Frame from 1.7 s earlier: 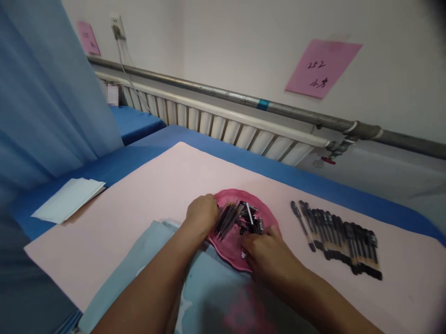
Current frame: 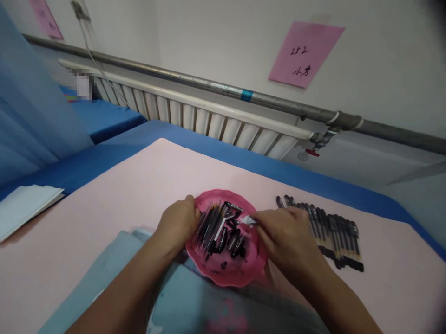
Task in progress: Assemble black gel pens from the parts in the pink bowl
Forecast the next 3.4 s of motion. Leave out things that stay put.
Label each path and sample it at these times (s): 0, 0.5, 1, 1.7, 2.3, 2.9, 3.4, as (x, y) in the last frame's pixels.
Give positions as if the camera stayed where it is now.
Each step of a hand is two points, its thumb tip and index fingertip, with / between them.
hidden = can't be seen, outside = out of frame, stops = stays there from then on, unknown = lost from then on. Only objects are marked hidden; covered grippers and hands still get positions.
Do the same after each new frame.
pink plastic bowl: (226, 238) (228, 238) (232, 239) (239, 241) (238, 239) (237, 245) (242, 244)
small crumpled tissue wad: (248, 221) (244, 241) (243, 219) (205, 213) (230, 212) (263, 210) (272, 203)
right hand: (255, 225)/(248, 227) (251, 243)/(249, 250) (254, 221)/(244, 220) (214, 214)/(209, 218) (222, 204)/(215, 205) (265, 210)/(265, 213) (277, 205)/(276, 207)

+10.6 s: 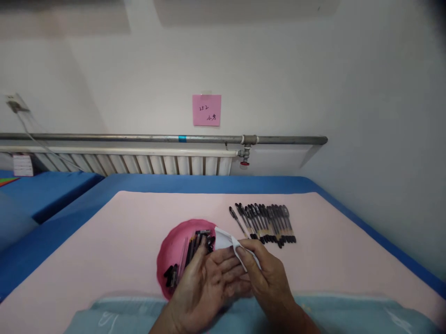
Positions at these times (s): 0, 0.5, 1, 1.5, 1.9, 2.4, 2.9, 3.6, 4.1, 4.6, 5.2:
white tissue sheet: (230, 243) (233, 274) (237, 272) (235, 272) (241, 254) (241, 252) (239, 253) (238, 254) (229, 252) (235, 250) (234, 243)
clear and black pen part: hidden hidden hidden hidden hidden hidden hidden (200, 250) (227, 272) (223, 253) (223, 259)
left hand: (206, 236)/(240, 246) (231, 258)/(230, 255) (234, 266)/(241, 274) (223, 258)/(226, 265) (164, 238)/(163, 243) (202, 263)/(205, 270) (208, 272)/(206, 272) (199, 248)/(200, 259) (229, 265)/(228, 279) (223, 253)/(222, 268) (218, 256)/(222, 269)
right hand: (239, 251)/(232, 249) (237, 249)/(229, 250) (231, 250)/(228, 250) (230, 253)/(228, 250) (245, 234)/(241, 237) (244, 237)/(243, 238) (242, 240)/(240, 242) (241, 240)/(241, 242) (226, 255)/(225, 255) (240, 243)/(230, 233) (240, 236)/(229, 238)

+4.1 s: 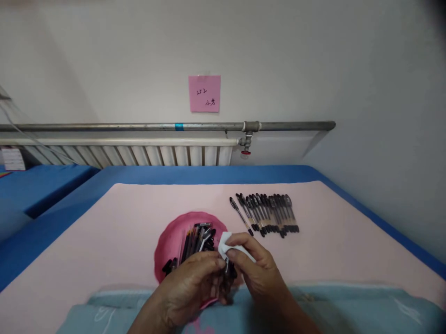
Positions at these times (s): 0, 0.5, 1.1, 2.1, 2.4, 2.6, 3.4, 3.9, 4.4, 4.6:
white tissue sheet: (231, 245) (237, 243) (236, 236) (241, 235) (239, 237) (239, 237) (237, 237) (236, 239) stops
clear and black pen part: (229, 266) (224, 246) (224, 253) hidden hidden hidden hidden hidden hidden hidden
left hand: (230, 259)/(230, 273) (224, 246)/(223, 261) (219, 250)/(223, 263) (204, 244)/(206, 251) (208, 247)/(213, 251) (201, 250)/(206, 249) (208, 244)/(206, 243) (208, 245)/(208, 239) (210, 241)/(207, 238) (206, 240)/(208, 238)
right hand: (227, 248)/(225, 247) (242, 235)/(231, 224) (242, 229)/(230, 230) (241, 229)/(239, 233) (239, 231)/(235, 236) (238, 231)/(237, 238) (237, 232)/(235, 237) (235, 233)/(233, 239) (233, 234)/(230, 239) (233, 236)/(229, 241)

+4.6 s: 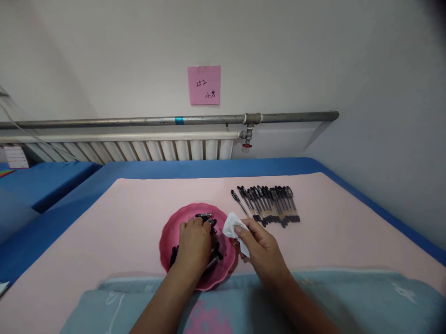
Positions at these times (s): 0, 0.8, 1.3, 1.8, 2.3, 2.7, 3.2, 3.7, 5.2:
white tissue sheet: (236, 230) (234, 230) (239, 228) (236, 240) (232, 255) (241, 239) (239, 240) (240, 232) (248, 231)
black pen cap: hidden hidden hidden (223, 244) (224, 246) (224, 247) (218, 238) (219, 232) hidden
left hand: (209, 231)/(211, 229) (212, 230)/(211, 227) (212, 226)/(216, 226) (226, 242)/(227, 239) (228, 240)/(229, 246) (228, 236)/(222, 248) (222, 231)/(217, 243) (224, 237)/(226, 235) (213, 234)/(211, 243)

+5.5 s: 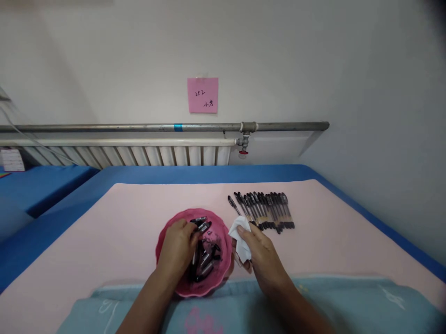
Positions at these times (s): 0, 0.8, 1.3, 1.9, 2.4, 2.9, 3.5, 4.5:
white tissue sheet: (240, 237) (237, 235) (231, 246) (226, 247) (240, 237) (241, 227) (239, 231) (235, 235)
slim black pen part: hidden (213, 227) (221, 248) hidden hidden hidden hidden hidden
left hand: (196, 230)/(199, 232) (210, 231)/(207, 242) (231, 255)/(237, 258) (232, 253)/(230, 251) (197, 235)/(194, 240) (177, 222)/(173, 235) (191, 242)/(193, 243) (195, 252)/(195, 251)
right hand: (237, 226)/(236, 236) (241, 227)/(230, 225) (227, 241)/(219, 244) (228, 241)/(218, 232) (237, 227)/(233, 224) (239, 220)/(236, 225) (237, 224)/(234, 224) (234, 227)/(229, 229)

